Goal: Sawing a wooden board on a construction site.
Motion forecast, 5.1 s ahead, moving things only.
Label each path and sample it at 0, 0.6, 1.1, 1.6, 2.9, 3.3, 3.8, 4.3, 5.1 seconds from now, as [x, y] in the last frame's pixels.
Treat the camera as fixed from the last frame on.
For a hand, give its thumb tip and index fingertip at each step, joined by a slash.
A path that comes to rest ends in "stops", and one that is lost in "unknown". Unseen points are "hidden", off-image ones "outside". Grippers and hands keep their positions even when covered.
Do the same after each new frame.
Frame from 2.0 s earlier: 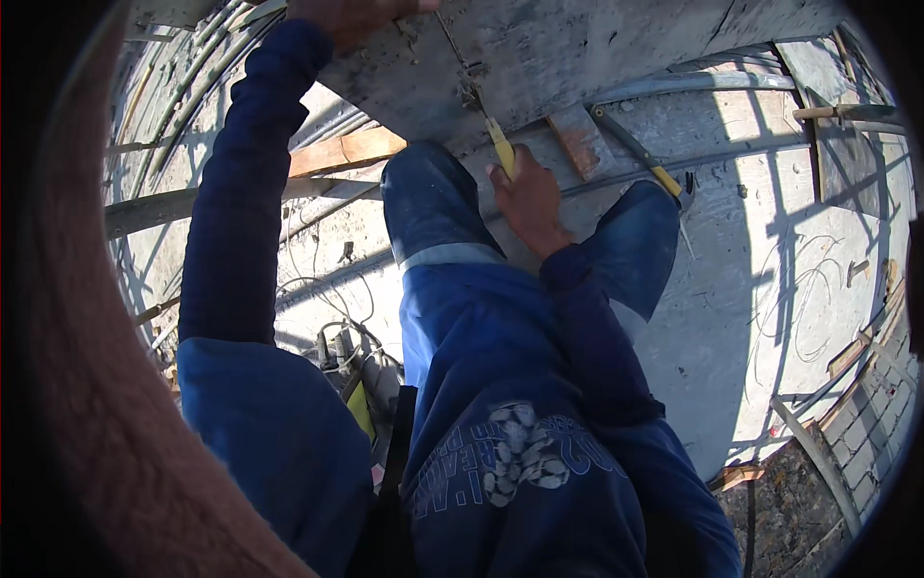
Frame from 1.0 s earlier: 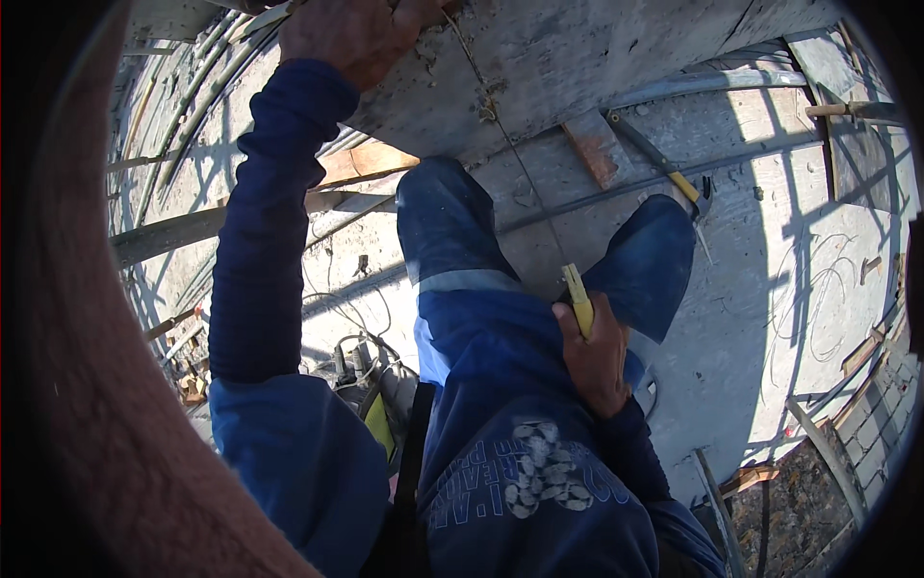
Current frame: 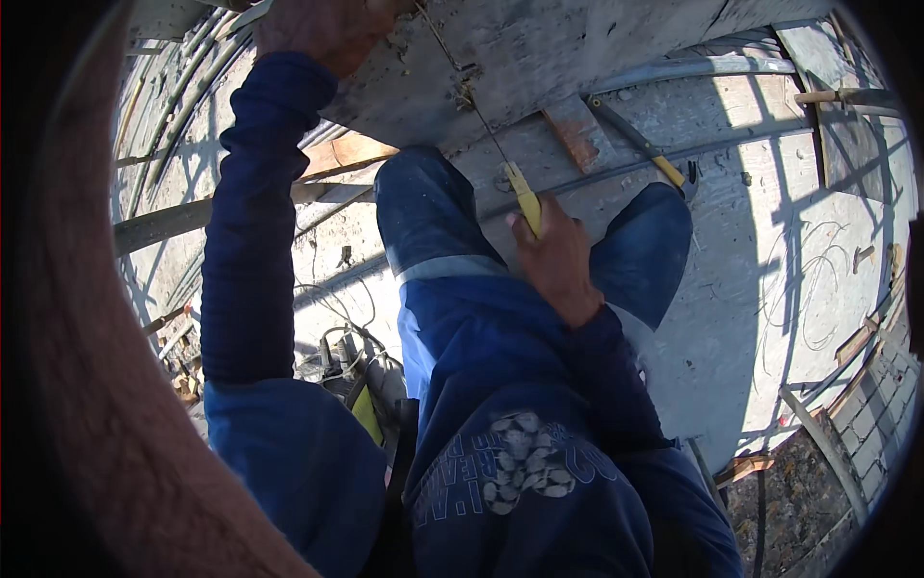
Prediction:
hand saw with yellow handle: [502, 153] [501, 141] [521, 169] [534, 222] [498, 147] [502, 168] [489, 143] [503, 148] [507, 152]
narrow plywood end piece with timber backing: [404, 87] [406, 79] [397, 79] [383, 75] [378, 80] [368, 68] [370, 74] [368, 72] [392, 81]
left hand: outside outside outside outside outside outside outside outside [382, 83]/[378, 82]
right hand: [516, 214]/[532, 210] [520, 213]/[535, 203] [533, 227]/[549, 191] [537, 286]/[560, 252] [513, 203]/[528, 174] [517, 231]/[528, 198] [492, 199]/[509, 172] [510, 192]/[526, 169] [513, 203]/[533, 176]

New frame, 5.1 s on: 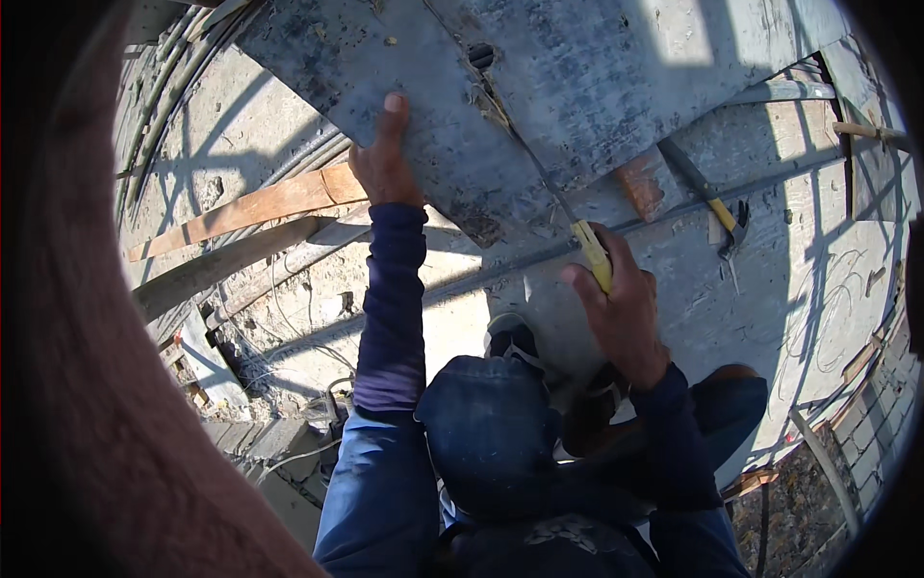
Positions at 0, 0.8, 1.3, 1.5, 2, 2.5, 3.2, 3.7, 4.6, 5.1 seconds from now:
hand saw with yellow handle: [560, 199] [549, 190] [559, 189] [541, 194] [495, 195] [531, 242] [535, 233] [527, 233] [547, 276] [557, 285]
large grey plywood board: [650, 65] [642, 66] [611, 53] stops
narrow plywood end piece with timber backing: [404, 94] [450, 133] [451, 146] [433, 151] [406, 138] [419, 141] [421, 139] [418, 139] [414, 134] [420, 129]
left hand: [392, 99]/[383, 93] [463, 175]/[466, 188] [467, 183]/[477, 179] [447, 196]/[462, 188] [403, 179]/[432, 179] [413, 173]/[434, 190] [406, 163]/[422, 176] [411, 171]/[434, 193] [408, 171]/[430, 190] [411, 171]/[433, 176]
right hand: [570, 269]/[591, 230] [573, 253]/[583, 207] [590, 260]/[600, 206] [573, 276]/[579, 218] [512, 263]/[523, 214] [553, 311]/[570, 272] [555, 298]/[569, 261] [542, 296]/[560, 270] [564, 351]/[586, 335] [570, 353]/[592, 348]

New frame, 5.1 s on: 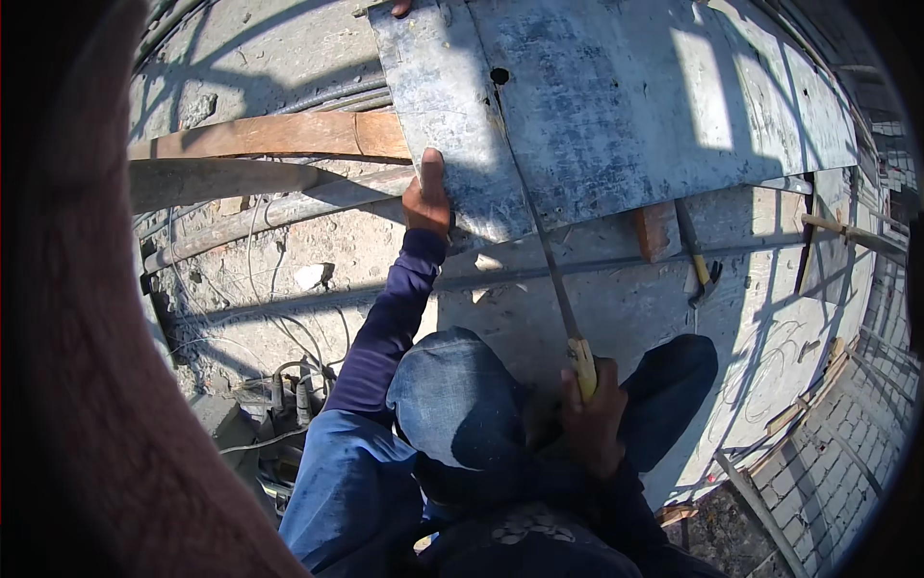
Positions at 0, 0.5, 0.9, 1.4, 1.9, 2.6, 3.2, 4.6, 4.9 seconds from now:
hand saw with yellow handle: [562, 296] [558, 282] [543, 259] [554, 236] [534, 248] [534, 231] [522, 215] [533, 303] [523, 213]
narrow plywood end piece with timber backing: [450, 118] [448, 122] [451, 142] [451, 134] [432, 123] [440, 119] [432, 124] [417, 133] [433, 126]
left hand: [432, 155]/[442, 168] [430, 149]/[439, 178] [430, 192]/[424, 177] [426, 185]/[428, 151] [410, 155]/[409, 148] [419, 162]/[412, 136] [416, 167]/[408, 147] [389, 162]/[402, 172] [407, 161]/[422, 181]
right hand: [566, 361]/[585, 359] [559, 345]/[580, 341] [540, 305]/[561, 304] [550, 293]/[571, 293] [535, 302]/[555, 298] [527, 280]/[548, 283] [518, 260]/[538, 261] [534, 360]/[550, 361] [521, 253]/[537, 260]

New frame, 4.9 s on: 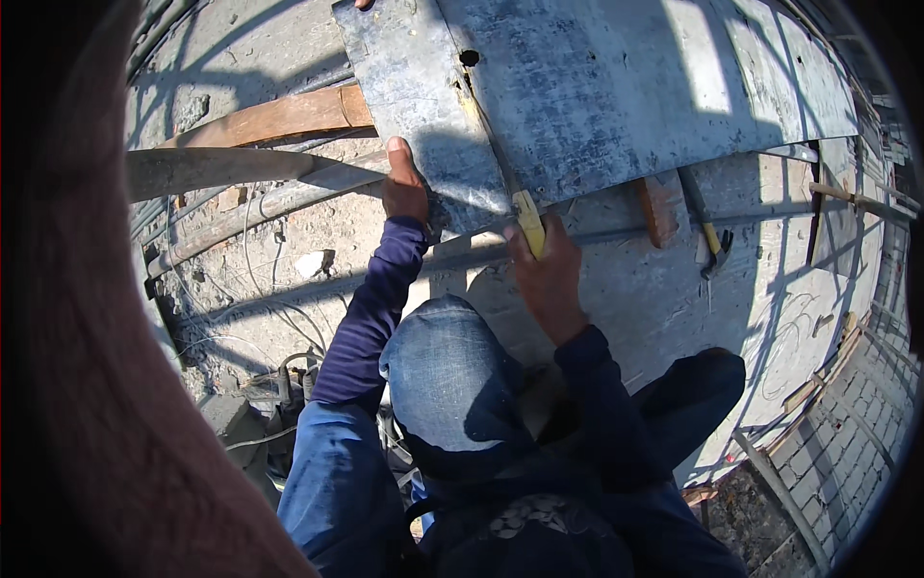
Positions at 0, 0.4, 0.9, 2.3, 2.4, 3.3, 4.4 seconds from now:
hand saw with yellow handle: [515, 188] [659, 271] [591, 153] [587, 143] [603, 145] [622, 163] [725, 221]
narrow plywood end piece with timber backing: [419, 108] [411, 113] [395, 112] [420, 118] [352, 156] [257, 303] [450, 275]
left hand: [394, 145]/[413, 165] [416, 153]/[426, 149] [393, 139]/[402, 139] [383, 208]/[338, 179] [324, 268]/[272, 232] unknown
right hand: [516, 230]/[534, 237] [652, 370]/[665, 352] [580, 229]/[602, 202] [587, 237]/[597, 177] [602, 236]/[617, 176] [615, 250]/[628, 193] [680, 265]/[708, 233]

